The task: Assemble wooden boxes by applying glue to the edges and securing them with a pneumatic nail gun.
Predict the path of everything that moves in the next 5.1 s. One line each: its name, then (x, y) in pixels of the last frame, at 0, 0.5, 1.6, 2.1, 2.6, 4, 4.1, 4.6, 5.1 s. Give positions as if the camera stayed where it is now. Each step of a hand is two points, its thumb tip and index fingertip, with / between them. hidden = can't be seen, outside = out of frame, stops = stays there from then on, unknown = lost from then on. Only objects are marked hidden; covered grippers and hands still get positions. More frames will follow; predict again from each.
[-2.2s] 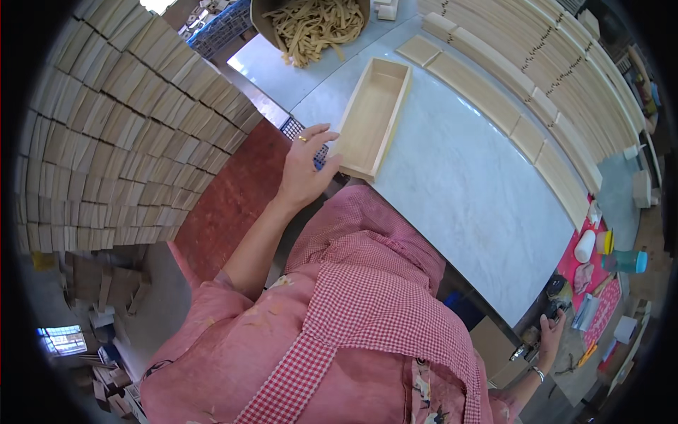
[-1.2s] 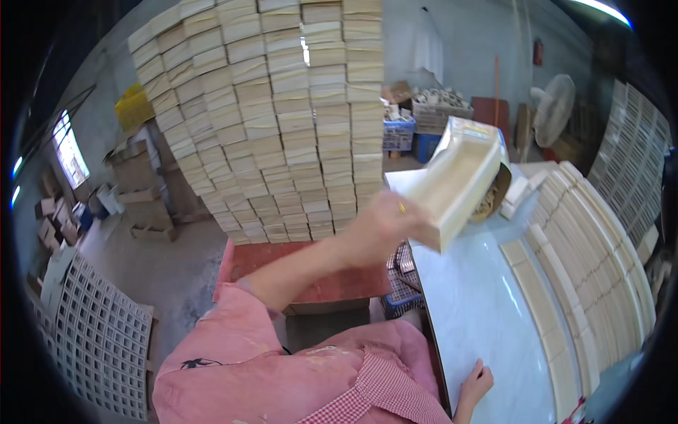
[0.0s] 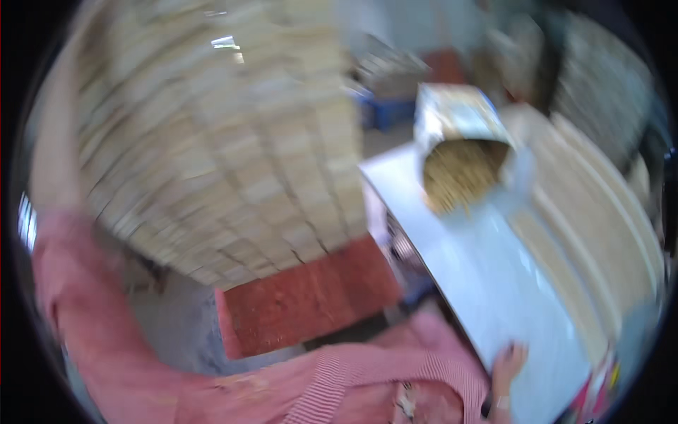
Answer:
grooved wooden strip that folds into a box frame: (553, 273) (554, 278) (545, 289) (532, 327) (541, 310) (514, 310) (515, 310) (519, 314) (506, 317)
right hand: (507, 349)/(510, 344) (572, 335)/(580, 324) (577, 352)/(578, 350) (568, 387)/(571, 382) (559, 358)/(564, 349) (514, 329)/(523, 329) (514, 330)/(523, 328) (480, 306)/(493, 312) (471, 231)/(475, 224)

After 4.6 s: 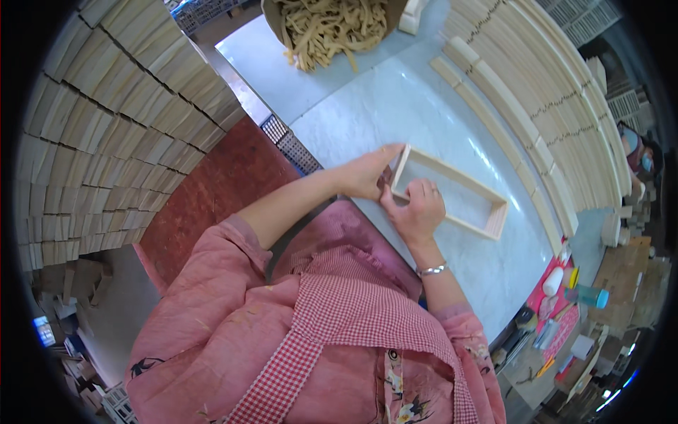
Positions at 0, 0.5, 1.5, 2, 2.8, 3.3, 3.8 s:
grooved wooden strip that folds into a box frame: (449, 192) (428, 190) (443, 218) (439, 214) (444, 214) (450, 221) (448, 221)
tan rubber band: hidden hidden (459, 153) (431, 150) (411, 158) (426, 180) (419, 203)
left hand: (380, 189)/(405, 148) (391, 204)/(406, 156) (380, 215)/(408, 166) (380, 215)/(403, 150) (383, 216)/(403, 145) (386, 219)/(412, 167) (386, 212)/(409, 165)
right hand: (389, 187)/(408, 195) (364, 88)/(369, 78) (464, 147)/(466, 146) (451, 141)/(453, 137) (420, 164)/(416, 160) (392, 210)/(389, 200) (381, 241)/(380, 232)

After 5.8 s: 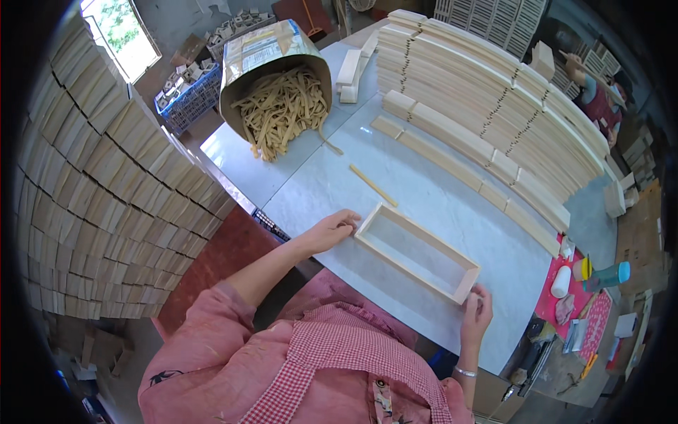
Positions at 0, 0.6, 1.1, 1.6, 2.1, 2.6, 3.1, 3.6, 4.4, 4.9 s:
white glue bottle with red nozzle: (561, 281) (561, 281) (561, 283) (553, 278) (416, 270) (408, 263) (416, 239) (443, 250) (483, 299) (501, 322)
left hand: (352, 233)/(356, 231) (337, 242)/(341, 235) (349, 253)/(354, 234) (405, 289)/(422, 270) (404, 312)/(416, 291) (405, 312)/(413, 292) (406, 311)/(415, 291) (404, 310)/(413, 290) (398, 308)/(406, 290) (400, 307)/(405, 290)
right hand: (465, 302)/(473, 288) (457, 299)/(467, 285) (552, 280)/(561, 281) (555, 289)/(553, 289) (415, 277)/(438, 257) (403, 270)/(429, 245) (409, 245)/(435, 224) (436, 255)/(463, 239) unknown

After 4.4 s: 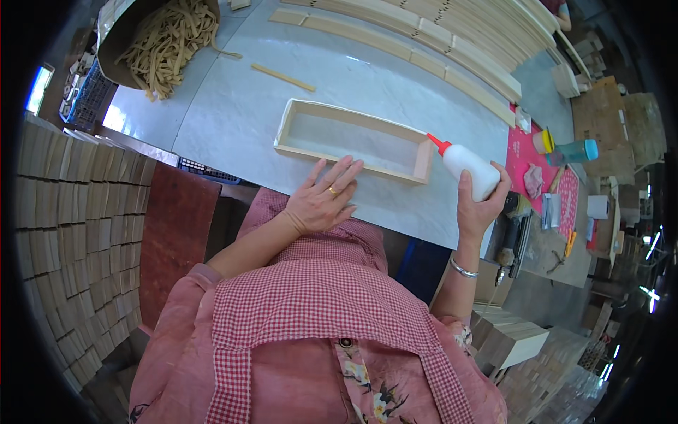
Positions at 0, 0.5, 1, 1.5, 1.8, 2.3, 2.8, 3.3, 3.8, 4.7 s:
white glue bottle with red nozzle: (444, 174) (473, 200) (393, 194) (347, 173) (385, 188) (443, 213) (466, 223) (527, 158) (524, 150) (524, 150)
left hand: (351, 206)/(353, 184) (352, 204)/(352, 184) (353, 204)/(356, 190) (356, 210)/(358, 193) (356, 206)/(359, 184) (354, 206)/(355, 183) (351, 206)/(354, 184) (342, 210)/(346, 188) (330, 212)/(337, 187) (331, 196)/(343, 177)

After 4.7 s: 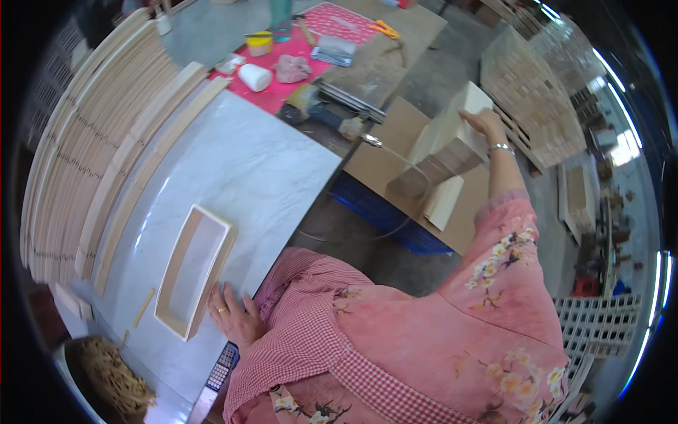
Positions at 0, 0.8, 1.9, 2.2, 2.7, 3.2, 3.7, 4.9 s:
flat rectangular wooden panel: (472, 114) (187, 239) (181, 285) (183, 285) (185, 286) (190, 269) stops
left hand: (244, 297)/(229, 284) (217, 327)/(204, 329) (197, 329)/(188, 328) (194, 332)/(188, 331) (195, 332)/(191, 332) (194, 335)/(188, 336) (195, 340)/(190, 339) (165, 324)/(163, 322)
right hand: (466, 115)/(483, 126) (244, 217)/(190, 192) (215, 253)/(167, 250) (217, 251)/(172, 248) (215, 254)/(176, 255) (248, 210)/(245, 209) (246, 219)/(250, 219) (213, 206)/(214, 207)

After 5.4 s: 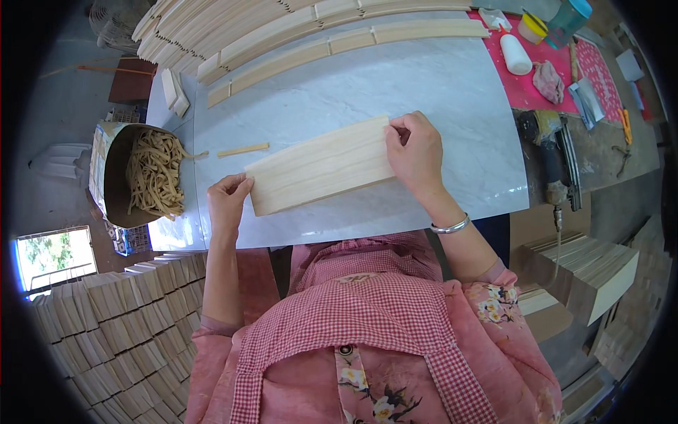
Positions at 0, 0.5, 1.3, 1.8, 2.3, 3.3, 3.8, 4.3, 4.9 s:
flat rectangular wooden panel: (321, 165) (315, 166) (323, 165) (323, 167) (323, 162) (321, 166) (325, 167) (333, 166) (334, 168)
pneumatic nail gun: (549, 144) (549, 144) (549, 144) (549, 144) (549, 144) (549, 144) (549, 137) (475, 188) (446, 203)
left hand: (249, 184)/(245, 176) (370, 179)/(363, 151) (371, 180)/(363, 153) (371, 181)/(363, 155) (370, 180)/(361, 152) (379, 175)/(363, 154) (388, 171)/(377, 146) (394, 169)/(383, 142) (395, 167)/(387, 140)
right hand: (391, 131)/(392, 132) (389, 133)/(389, 127) (408, 178)/(409, 176) (408, 179)/(409, 186) (406, 177)/(409, 183) (466, 183)/(473, 159) (552, 153)/(564, 147) (478, 209)/(488, 198) (445, 218)/(459, 210)

